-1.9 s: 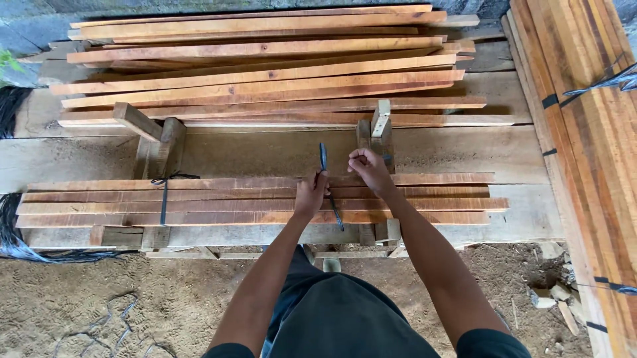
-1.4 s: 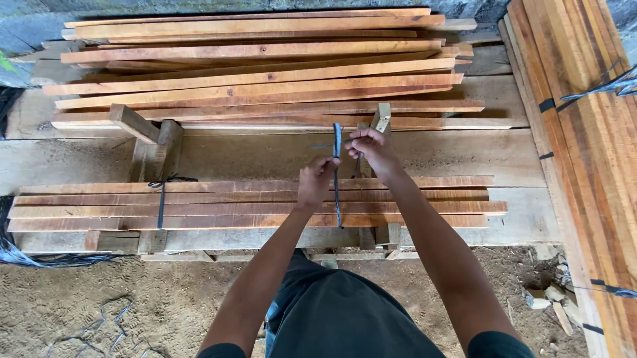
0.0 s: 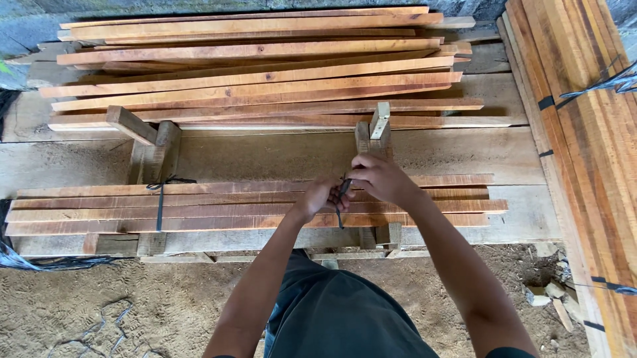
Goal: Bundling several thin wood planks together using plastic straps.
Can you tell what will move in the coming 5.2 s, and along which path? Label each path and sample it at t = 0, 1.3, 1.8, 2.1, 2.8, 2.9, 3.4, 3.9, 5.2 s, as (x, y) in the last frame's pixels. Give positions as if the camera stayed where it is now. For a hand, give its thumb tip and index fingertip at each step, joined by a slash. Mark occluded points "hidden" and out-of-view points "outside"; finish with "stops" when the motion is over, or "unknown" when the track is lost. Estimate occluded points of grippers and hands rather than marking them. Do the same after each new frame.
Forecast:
black plastic strap: (340, 196) (348, 184) (347, 176) (348, 179) (342, 174) (344, 172) (339, 180) (345, 173) (343, 186)
left hand: (342, 177)/(344, 192) (348, 174)/(345, 172) (340, 174)/(339, 178) (338, 172)/(337, 175) (338, 174)/(338, 180) (338, 173)/(338, 179) (334, 170)/(333, 172) (335, 176)/(336, 180) (332, 172)/(340, 183)
right hand: (354, 181)/(349, 176) (351, 173)/(351, 171) (347, 138)/(356, 143) (345, 153)/(347, 157) (340, 147)/(350, 153) (343, 143)/(350, 149) (345, 177)/(344, 173) (343, 152)/(352, 156) (347, 142)/(343, 150)

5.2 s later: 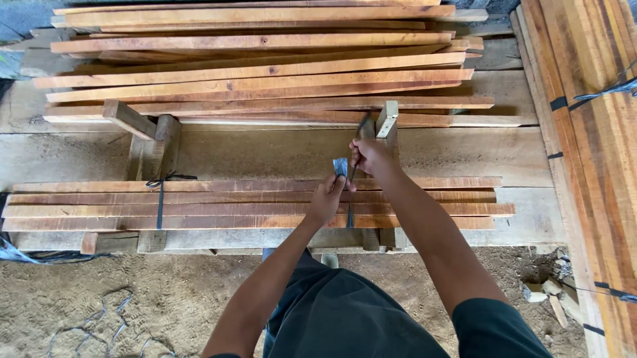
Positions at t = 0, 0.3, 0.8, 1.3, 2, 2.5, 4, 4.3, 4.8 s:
black plastic strap: (351, 185) (350, 187) (343, 193) (336, 199) stops
left hand: (342, 172)/(350, 183) (341, 169)/(351, 181) (333, 188)/(344, 190) (325, 191)/(336, 193) (321, 192)/(333, 187) (320, 171)/(330, 182) (323, 185)/(331, 198) (326, 187)/(332, 196) (323, 175)/(328, 189)
right hand: (356, 139)/(352, 147) (346, 138)/(347, 150) (336, 141)/(337, 154) (323, 152)/(327, 163) (322, 146)/(326, 159) (322, 148)/(327, 159) (327, 147)/(330, 158) (320, 154)/(325, 162) (325, 147)/(331, 157)

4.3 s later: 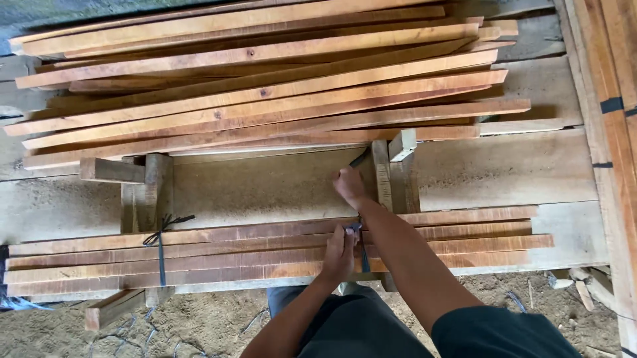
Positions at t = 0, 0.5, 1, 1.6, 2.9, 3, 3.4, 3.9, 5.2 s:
black plastic strap: (359, 231) (357, 232) (357, 231) (368, 227) (370, 227) (370, 227) (371, 224) (376, 232) (372, 224)
left hand: (348, 231)/(356, 239) (344, 221)/(351, 235) (345, 225)/(352, 232) (366, 223)/(363, 230) (356, 219)/(351, 219) (360, 218)/(357, 216) (359, 208)/(365, 210) (369, 203)/(377, 210) (372, 215)/(369, 210)
right hand: (334, 174)/(340, 181) (340, 168)/(346, 176) (334, 172)/(338, 182) (372, 158)/(374, 175) (386, 244)/(374, 221) (379, 249)/(371, 220) (374, 247)/(372, 235) (404, 230)/(398, 240) (376, 231)/(380, 215)

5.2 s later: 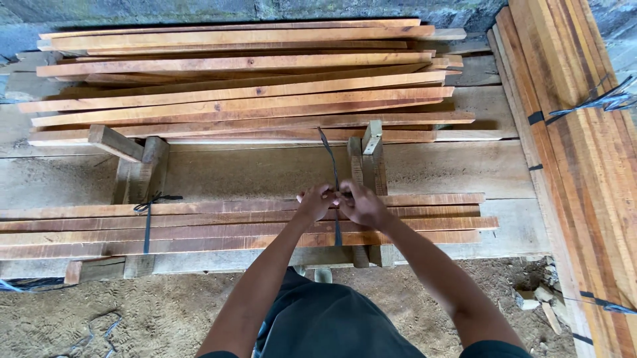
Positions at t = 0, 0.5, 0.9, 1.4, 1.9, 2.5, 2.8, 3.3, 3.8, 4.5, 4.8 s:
left hand: (338, 195)/(335, 192) (338, 193)/(334, 192) (337, 201)/(332, 192) (335, 197)/(325, 197) (334, 195)/(326, 195) (342, 196)/(336, 195) (338, 194)/(335, 195) (328, 199)/(325, 204) (332, 191)/(333, 201) (333, 206)/(328, 209) (336, 199)/(336, 210)
right hand: (338, 202)/(342, 188) (341, 198)/(338, 193) (342, 202)/(340, 196) (338, 196)/(341, 200) (342, 192)/(337, 191) (339, 189)/(339, 194) (337, 190)/(343, 194) (338, 187)/(338, 187) (339, 184)/(340, 183) (338, 182)/(341, 183) (330, 170)/(342, 181)

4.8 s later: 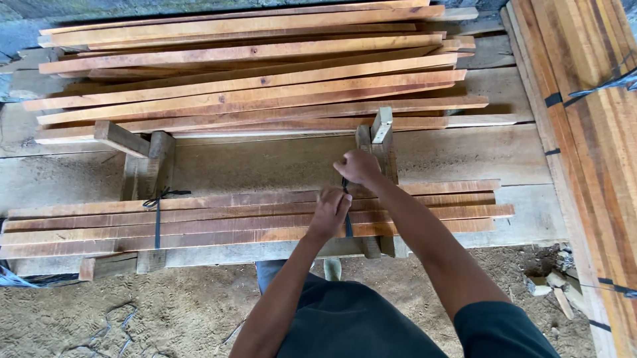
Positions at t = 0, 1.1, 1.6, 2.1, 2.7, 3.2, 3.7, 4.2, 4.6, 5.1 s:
bundle of thin wood planks: (255, 218) (255, 218) (269, 219) (266, 217) (268, 221) (254, 232) (245, 232) (253, 224) stops
black plastic strap: (345, 194) (347, 199) (354, 205) (354, 205) (364, 207) (382, 177) (370, 179) (372, 174) (372, 173) (380, 178)
left hand: (347, 192)/(347, 203) (344, 191)/(342, 203) (305, 186)/(299, 191) (304, 186)/(298, 189) (310, 194)/(305, 190) (252, 212)/(242, 191) (219, 247)/(203, 199) (197, 228)/(206, 196) (201, 223)/(206, 197) (192, 223)/(211, 188)
right hand: (340, 162)/(352, 173) (334, 168)/(343, 171) (346, 168)/(352, 174) (344, 167)/(351, 171) (346, 169)/(358, 175) (344, 200)/(355, 181) (339, 239)/(352, 191) (362, 228)/(354, 189) (363, 225)/(357, 189) (368, 224)/(356, 182)

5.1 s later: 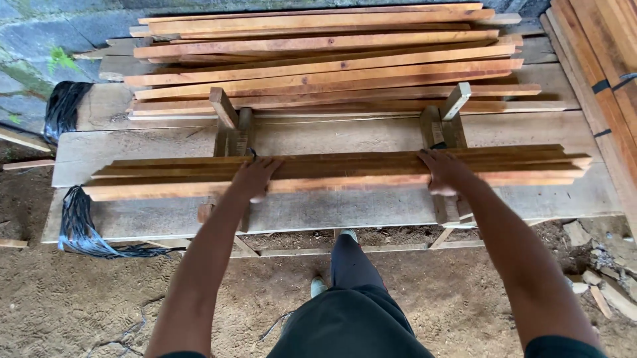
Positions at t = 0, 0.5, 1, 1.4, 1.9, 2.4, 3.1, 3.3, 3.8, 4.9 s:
bundle of thin wood planks: (340, 171) (339, 146) (341, 148) (341, 148) (337, 144) (338, 140) (337, 143) (337, 142) (344, 144) (351, 147)
black plastic strap: (436, 148) (420, 164) (418, 166) (435, 144) (435, 140) (435, 138) (435, 139) (436, 139) (435, 141) (408, 151)
left hand: (264, 191)/(283, 160) (254, 156)/(254, 131) (264, 167)/(260, 136) (314, 164)/(313, 134) (314, 161)/(311, 132) (316, 156)/(313, 131) (315, 158)/(311, 131) (314, 158)/(311, 131) (315, 159)/(312, 132) (382, 162)/(356, 142)
right hand: (430, 187)/(417, 151) (428, 156)/(429, 123) (420, 159)/(431, 126) (362, 163)/(368, 127) (360, 157)/(376, 131) (361, 154)/(378, 131) (361, 156)/(376, 131) (360, 156)/(377, 131) (360, 155)/(377, 132) (476, 153)/(488, 136)

